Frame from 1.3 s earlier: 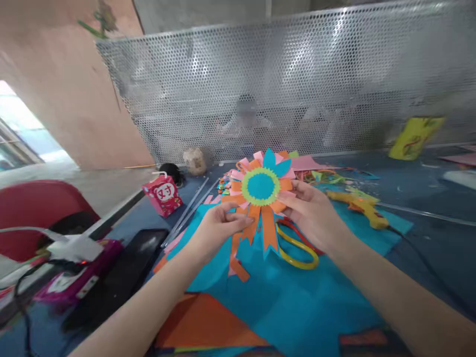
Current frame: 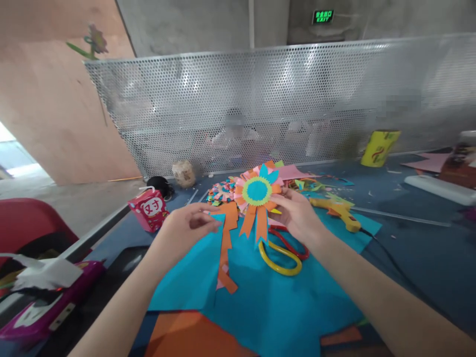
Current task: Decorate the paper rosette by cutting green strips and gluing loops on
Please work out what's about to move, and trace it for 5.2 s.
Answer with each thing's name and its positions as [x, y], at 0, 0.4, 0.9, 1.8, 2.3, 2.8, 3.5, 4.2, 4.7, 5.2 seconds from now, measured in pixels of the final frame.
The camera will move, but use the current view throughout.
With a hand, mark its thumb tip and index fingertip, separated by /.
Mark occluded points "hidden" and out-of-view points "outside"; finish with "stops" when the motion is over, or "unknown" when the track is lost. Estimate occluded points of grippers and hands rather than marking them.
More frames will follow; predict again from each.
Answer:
paper rosette with ribbon tails: [257, 192] [238, 230] [238, 227] stops
yellow hot glue gun: [338, 211] [338, 211] [332, 206] [290, 193] [261, 237] [262, 231] [262, 226] [267, 233] [307, 195] [322, 197]
left hand: [222, 224]/[219, 212] [218, 215]/[220, 209] [247, 273]/[251, 245] [236, 243]/[240, 226] [234, 237]/[235, 226] [235, 239]/[234, 225] [235, 237]/[235, 224] [236, 237]/[236, 226] [236, 251]/[243, 234] [226, 235]/[226, 223]
right hand: [269, 195]/[273, 192] [259, 212]/[260, 213] [320, 209]/[341, 217] [296, 209]/[305, 200] [280, 241]/[277, 227] [282, 234]/[278, 225] [282, 232]/[277, 223] [286, 240]/[281, 228] [308, 208]/[317, 207] [320, 202]/[331, 203]

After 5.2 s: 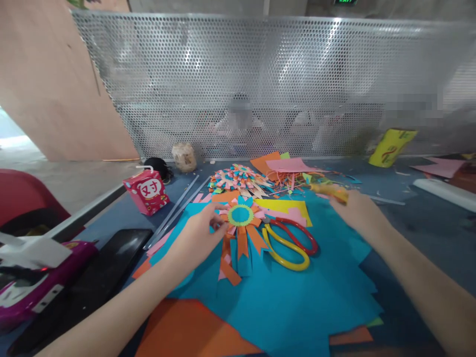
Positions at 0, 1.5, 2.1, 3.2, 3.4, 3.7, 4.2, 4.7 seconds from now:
paper rosette with ribbon tails: [240, 216] [239, 215] [239, 215] [266, 181] [268, 186] [268, 191] [269, 194] [272, 191]
yellow hot glue gun: [331, 192] [335, 205] stops
left hand: [230, 224]/[230, 212] [239, 264]/[241, 221] [229, 231]/[217, 217] [238, 181]/[234, 167] [251, 205]/[248, 194] [262, 224]/[252, 203] [265, 228]/[255, 204] [267, 236]/[258, 207]
right hand: [328, 198]/[339, 200] [257, 251]/[243, 256] [264, 240]/[257, 218] [272, 192]/[266, 190] [272, 197]/[271, 194] [274, 204]/[274, 202] [274, 206]/[275, 205] [278, 203]/[284, 206]

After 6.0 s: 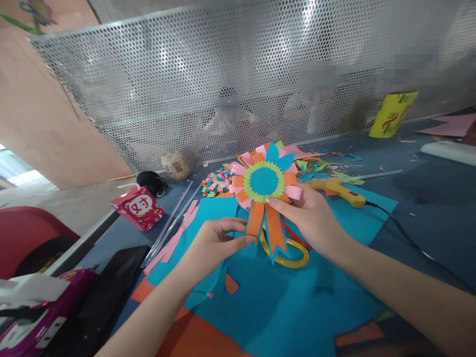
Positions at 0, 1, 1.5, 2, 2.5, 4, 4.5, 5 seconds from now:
paper rosette with ribbon tails: [264, 183] [261, 187] [258, 190] [255, 194] [256, 189] [156, 189] [164, 183] [174, 185]
scissors with yellow and red handles: [290, 247] [290, 247] [290, 247] [290, 247] [290, 247] hidden [274, 222] [282, 217]
left hand: [255, 239]/[253, 239] [259, 244]/[246, 248] [259, 245]/[243, 251] [250, 227]/[246, 233] [250, 238]/[248, 217] [167, 193]/[164, 197] [174, 189]/[174, 198] [189, 196]/[182, 197]
right hand: [268, 200]/[270, 197] [266, 203]/[269, 195] [264, 203]/[267, 198] [259, 209]/[259, 213] [266, 202]/[265, 196] unknown

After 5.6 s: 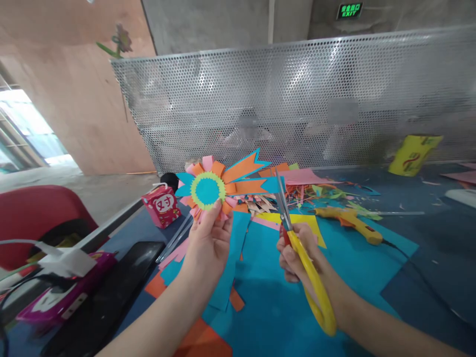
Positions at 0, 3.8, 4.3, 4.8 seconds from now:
paper rosette with ribbon tails: [209, 190] [199, 183] [198, 182] [186, 177]
left hand: [218, 203]/[212, 205] [206, 192]/[198, 196] [206, 192]/[196, 195] [190, 187]/[178, 190]

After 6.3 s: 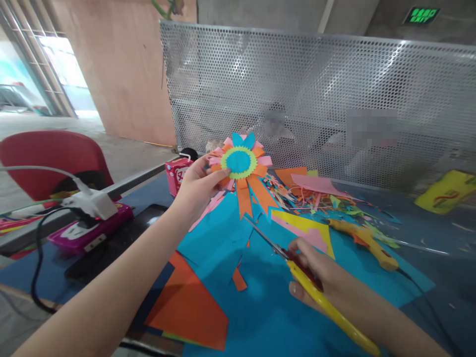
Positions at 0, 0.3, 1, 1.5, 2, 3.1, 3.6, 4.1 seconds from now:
paper rosette with ribbon tails: [239, 165] [240, 164] [233, 162] [223, 152] [225, 153] [224, 163] stops
scissors with yellow and red handles: [296, 269] [296, 269] [298, 265] [306, 235] [301, 248] [304, 243] stops
left hand: [233, 170]/[227, 156] [233, 171]/[228, 157] [227, 167]/[220, 158] [224, 165]/[211, 153] [226, 166]/[215, 159] [226, 173]/[220, 178] stops
right hand: [284, 285]/[296, 273] [283, 283]/[294, 272] [286, 277]/[295, 264] [292, 239]/[300, 239] [288, 251]/[297, 247] [289, 246]/[297, 243] [289, 248]/[297, 244] [287, 249]/[297, 246]

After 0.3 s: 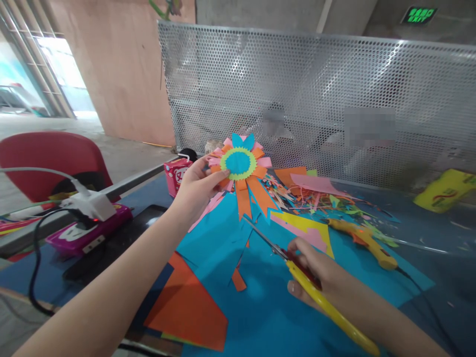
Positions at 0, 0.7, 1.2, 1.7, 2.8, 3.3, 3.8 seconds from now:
paper rosette with ribbon tails: [239, 165] [232, 162] [222, 153] [223, 154] [222, 164] stops
scissors with yellow and red handles: [295, 269] [297, 265] [305, 236] [300, 248] [303, 243] stops
left hand: [231, 171]/[226, 157] [226, 167]/[218, 158] [222, 165]/[209, 154] [225, 167]/[213, 160] [225, 174]/[219, 179] stops
right hand: [282, 283]/[293, 272] [285, 277]/[294, 265] [291, 239]/[299, 239] [287, 251]/[296, 247] [288, 246]/[296, 243] [288, 248]/[296, 244] [286, 249]/[296, 246]

